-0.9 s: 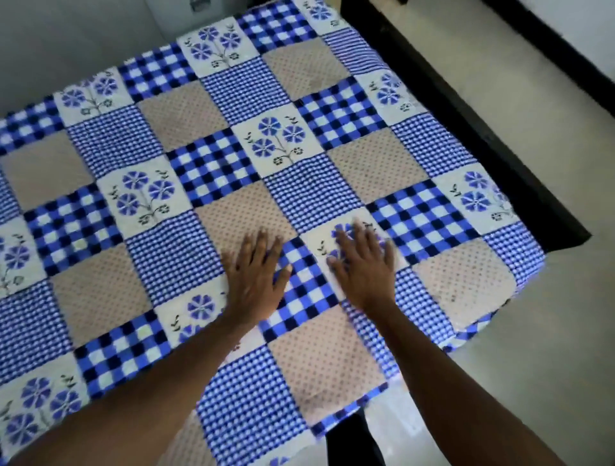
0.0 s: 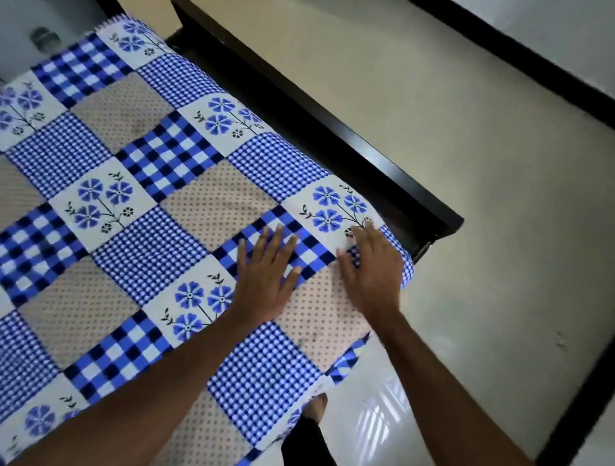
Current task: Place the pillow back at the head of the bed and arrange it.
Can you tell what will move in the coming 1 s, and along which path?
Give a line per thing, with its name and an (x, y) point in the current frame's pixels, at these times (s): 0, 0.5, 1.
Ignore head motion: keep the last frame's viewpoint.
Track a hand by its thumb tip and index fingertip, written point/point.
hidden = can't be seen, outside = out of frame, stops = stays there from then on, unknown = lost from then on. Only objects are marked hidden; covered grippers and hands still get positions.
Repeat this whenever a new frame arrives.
blue and beige patchwork bedsheet: (135, 259) (157, 270) (152, 273)
left hand: (296, 267)/(290, 236) (356, 305)/(353, 269) (346, 334)/(345, 296)
right hand: (345, 250)/(358, 230) (383, 343)/(381, 335) (355, 357)/(353, 341)

